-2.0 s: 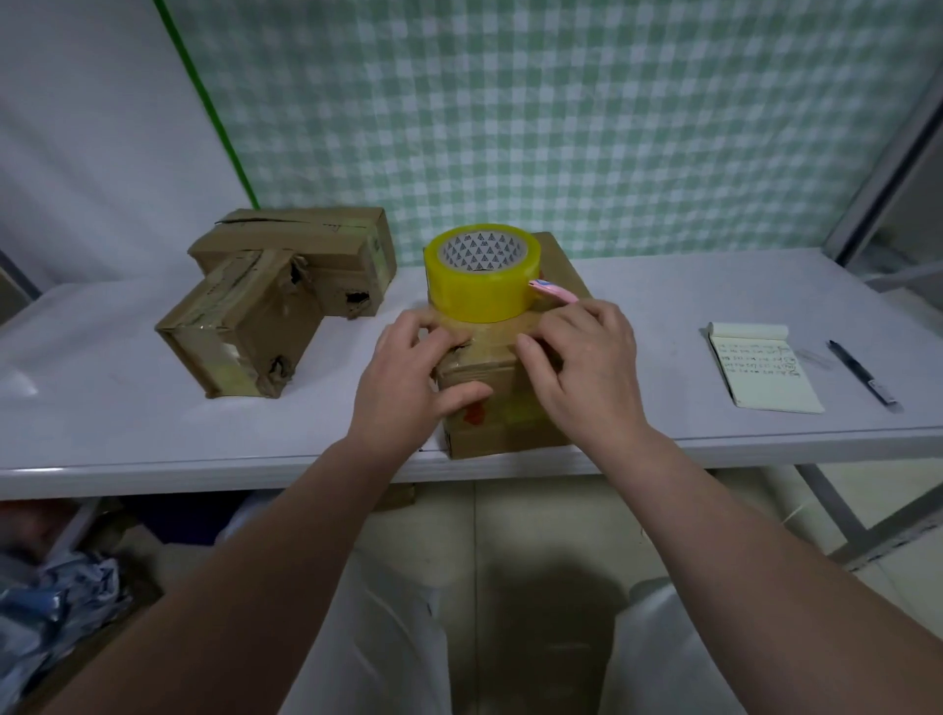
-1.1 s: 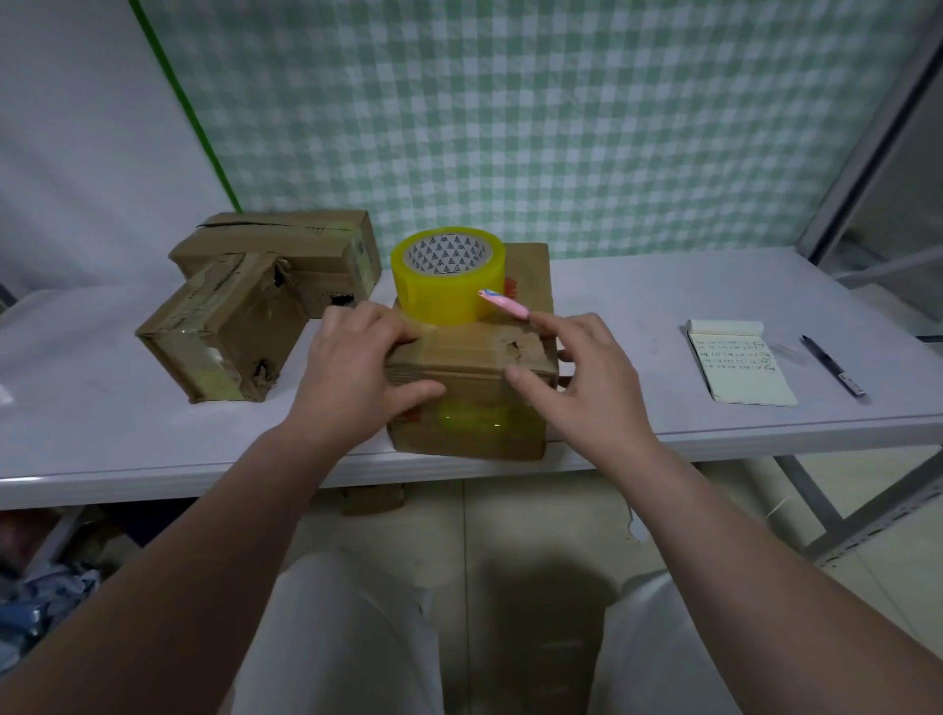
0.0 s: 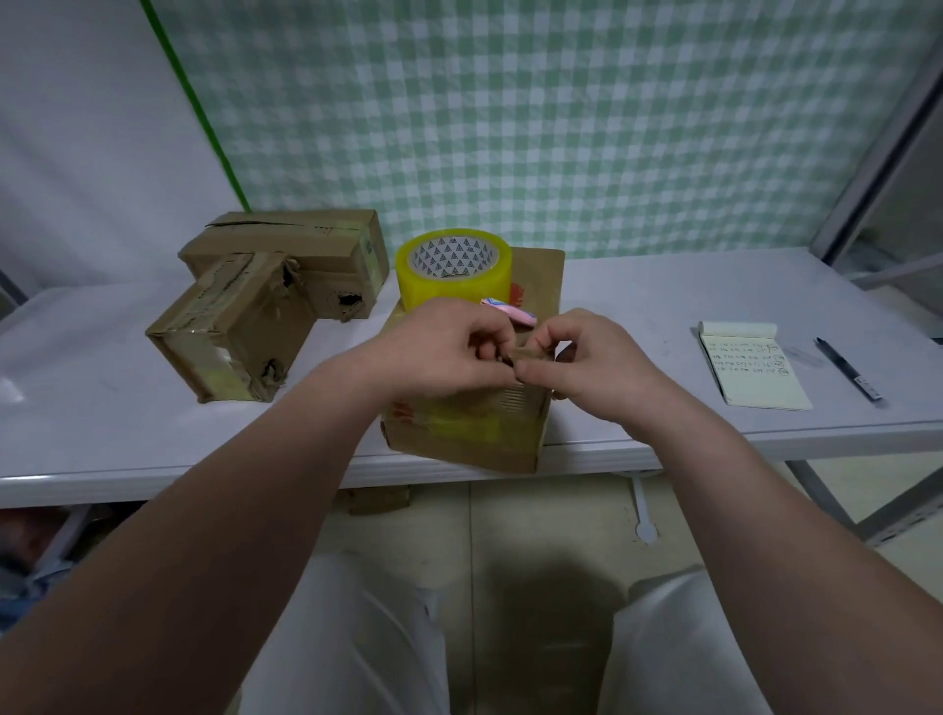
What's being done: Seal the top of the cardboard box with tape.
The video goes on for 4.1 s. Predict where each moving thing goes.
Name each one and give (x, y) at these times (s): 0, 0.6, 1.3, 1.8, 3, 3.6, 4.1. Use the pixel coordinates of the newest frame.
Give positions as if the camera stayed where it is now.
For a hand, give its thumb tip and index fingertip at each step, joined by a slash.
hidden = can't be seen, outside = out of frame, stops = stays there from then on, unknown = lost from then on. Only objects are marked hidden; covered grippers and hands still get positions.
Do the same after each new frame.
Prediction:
left hand: (512, 376)/(511, 365) (512, 366)/(517, 367) (497, 355)/(513, 354) (509, 357)/(513, 356) (508, 380)/(512, 366) (504, 388)/(504, 370) (501, 388)/(506, 369)
right hand: (508, 369)/(524, 366) (526, 365)/(543, 306) (519, 351)/(523, 351) (521, 352)/(524, 355) (541, 350)/(535, 337) (532, 345)/(523, 346) (532, 331)/(534, 350)

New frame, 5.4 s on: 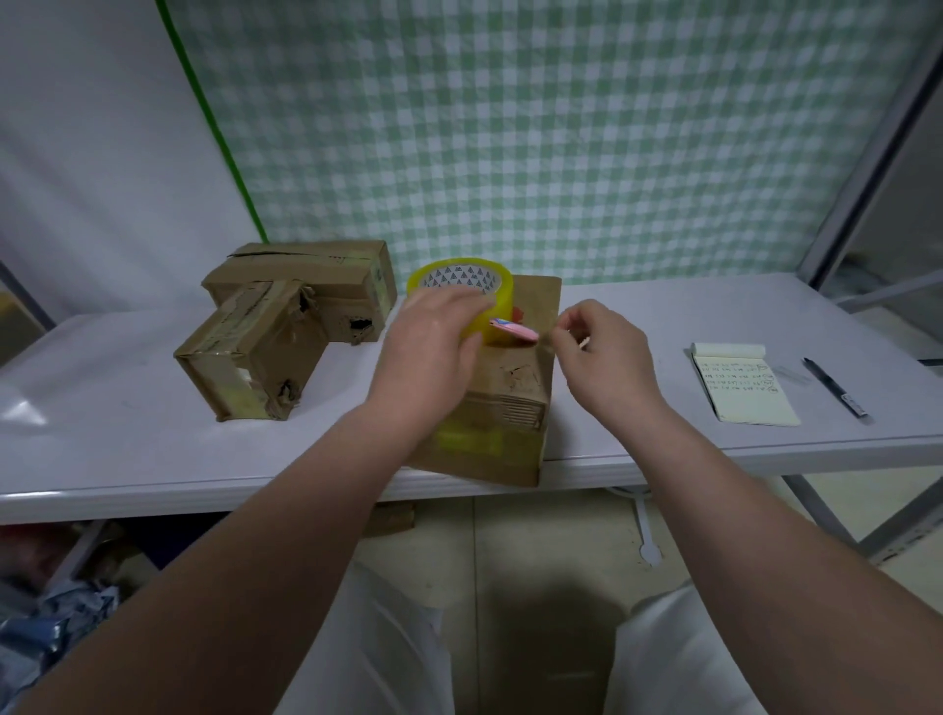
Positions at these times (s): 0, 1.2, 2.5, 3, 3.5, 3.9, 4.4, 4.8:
yellow tape roll: (461, 295) (429, 286) (502, 349) (557, 395) (581, 426) (609, 488) (586, 480) (582, 473)
small pink box cutter: (516, 329) (485, 271) hidden (503, 313) (503, 313) hidden hidden hidden
left hand: (474, 330)/(492, 289) (453, 284)/(445, 240) (490, 264)/(500, 283) (523, 330)/(520, 334) (530, 353)/(529, 357) (549, 311)/(542, 322) (548, 321)/(539, 336) (543, 320)/(537, 330)
right hand: (560, 325)/(555, 330) (480, 280)/(489, 288) (506, 349)/(498, 363) (580, 363)/(564, 400) (586, 392)/(587, 423) (588, 413)/(624, 470) (583, 410)/(616, 471) (581, 405)/(613, 467)

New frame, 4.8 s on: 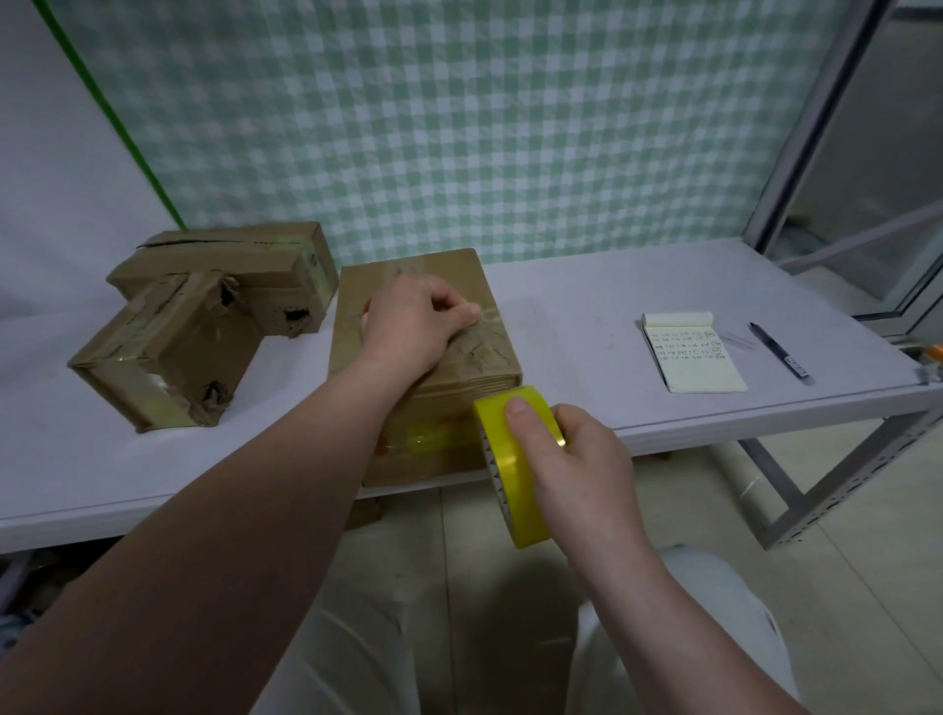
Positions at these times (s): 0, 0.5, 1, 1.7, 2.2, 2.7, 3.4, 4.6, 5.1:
cardboard box with red marks: (424, 369) (425, 365) (427, 364) (425, 363) (426, 363) (426, 364) (422, 361) (391, 356) (391, 356)
yellow tape roll: (520, 466) (522, 460) (521, 463) (523, 460) (515, 514) (510, 509) (509, 495) (422, 508) (423, 509)
small pink box cutter: hidden hidden (457, 289) (447, 294) (447, 294) (447, 294) (447, 294) (430, 298) (445, 285)
left hand: (480, 301)/(474, 313) (480, 303)/(469, 319) (458, 292)/(442, 306) (498, 360)/(514, 317) (509, 353)/(518, 315) (529, 374)/(527, 317) (479, 394)/(510, 316) (438, 442)/(447, 430) (439, 444)/(445, 435)
right hand: (517, 392)/(552, 456) (515, 384)/(550, 447) (516, 389)/(545, 447) (512, 406)/(541, 458) (519, 440)/(510, 491) (508, 429)/(502, 479) (496, 422)/(499, 459) (436, 284)/(436, 316) (441, 277)/(448, 293)

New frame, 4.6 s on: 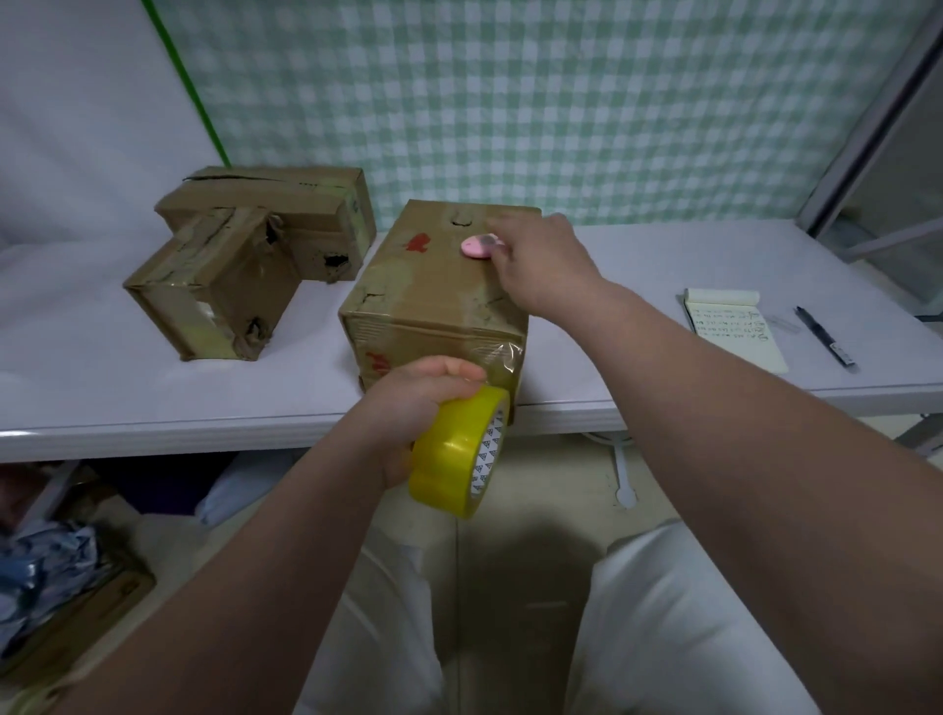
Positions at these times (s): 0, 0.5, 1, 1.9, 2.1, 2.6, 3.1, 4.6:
yellow tape roll: (461, 450) (461, 451) (468, 454) (463, 453) (458, 453) (450, 472) (490, 468) (619, 414)
small pink box cutter: (482, 246) (500, 232) (520, 331) (528, 350) (552, 352) (544, 371) (536, 389) (652, 343)
left hand: (481, 387)/(491, 378) (481, 391)/(487, 383) (483, 381)/(489, 383) (480, 380)/(487, 381) (480, 382)/(485, 384) (485, 404)/(488, 413) (520, 405)/(505, 363) (628, 367)/(637, 361)
right hand: (489, 232)/(487, 265) (497, 224)/(502, 241) (491, 337)/(497, 318) (499, 355)/(503, 345) (525, 357)/(530, 347) (538, 371)/(515, 381) (527, 388)/(531, 409) (638, 343)/(643, 366)

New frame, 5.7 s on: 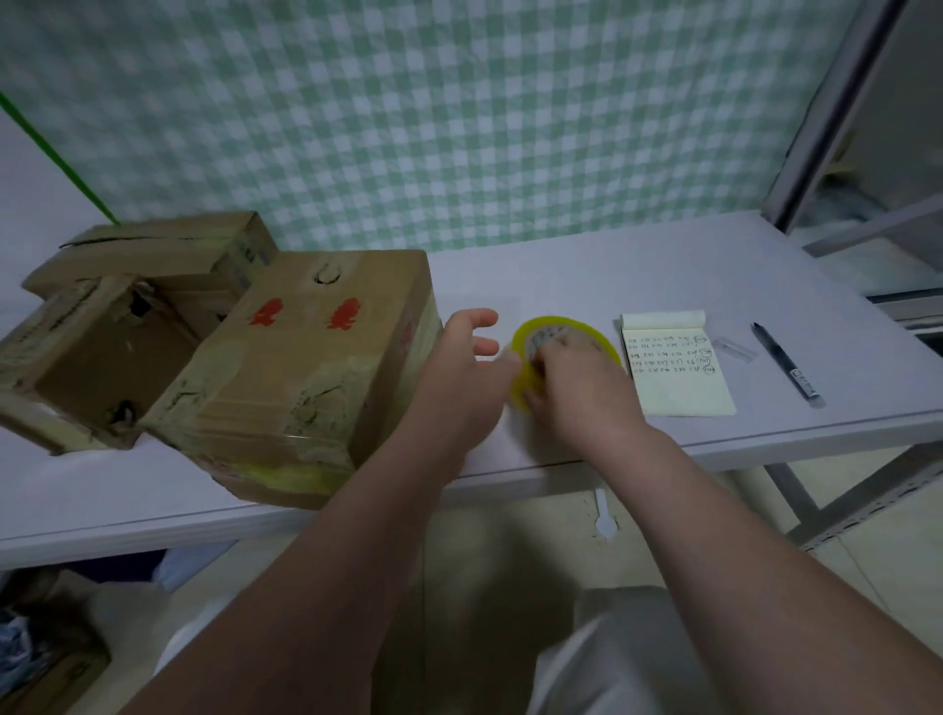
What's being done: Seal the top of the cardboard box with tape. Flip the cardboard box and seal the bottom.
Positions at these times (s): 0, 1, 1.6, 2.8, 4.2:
cardboard box with red marks: (306, 373) (319, 382) (321, 380) (314, 382) (325, 396)
yellow tape roll: (563, 361) (365, 493) stops
left hand: (511, 346)/(502, 308) (284, 382)/(314, 334) (287, 377)/(313, 336) (270, 381)/(297, 331) (291, 554)/(239, 430)
right hand: (528, 376)/(536, 362) (302, 445)/(336, 379) (274, 441)/(324, 373) (253, 453)/(294, 386) (368, 318)/(420, 277)

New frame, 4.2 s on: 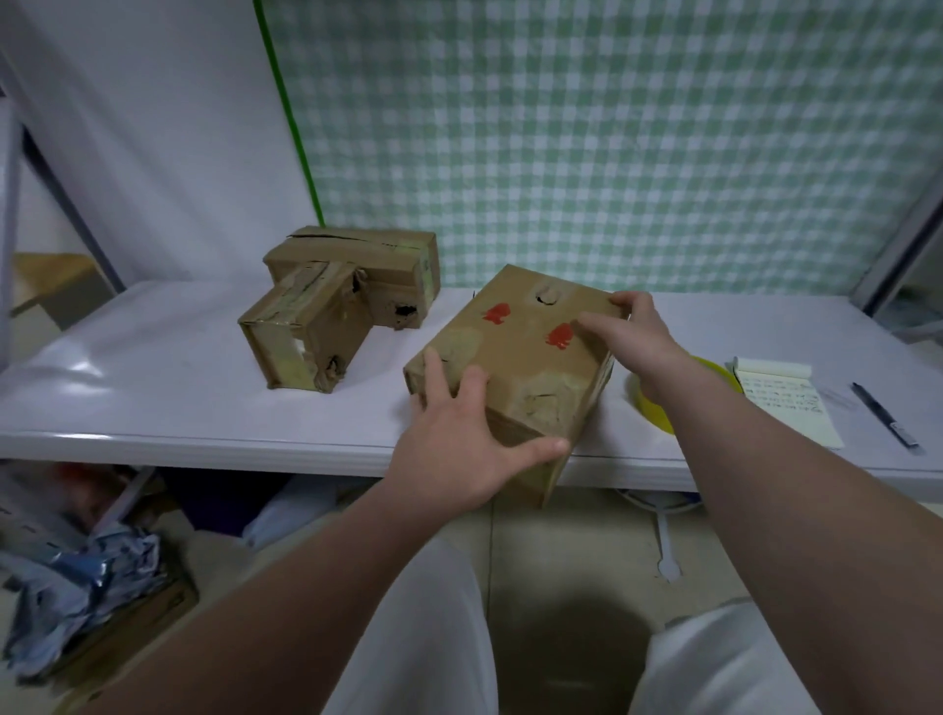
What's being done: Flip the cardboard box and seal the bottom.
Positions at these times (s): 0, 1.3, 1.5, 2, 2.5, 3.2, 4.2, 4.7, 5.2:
cardboard box with red marks: (516, 372) (493, 359) (535, 364) (542, 372) (545, 369) (549, 360) stops
left hand: (568, 445)/(491, 372) (567, 393)/(530, 346) (529, 401)/(526, 347) (534, 367)/(545, 337) (548, 376)/(558, 370) (554, 395)/(556, 390) (560, 389)/(565, 393) (547, 397)/(554, 395) (556, 388)/(552, 356)
right hand: (579, 313)/(609, 294) (553, 333)/(531, 334) (546, 345)/(556, 359) (548, 371)/(544, 351) (576, 369)/(551, 348) (574, 400)/(558, 394) (580, 424)/(568, 385) (581, 430)/(570, 389) (583, 398)/(577, 375)

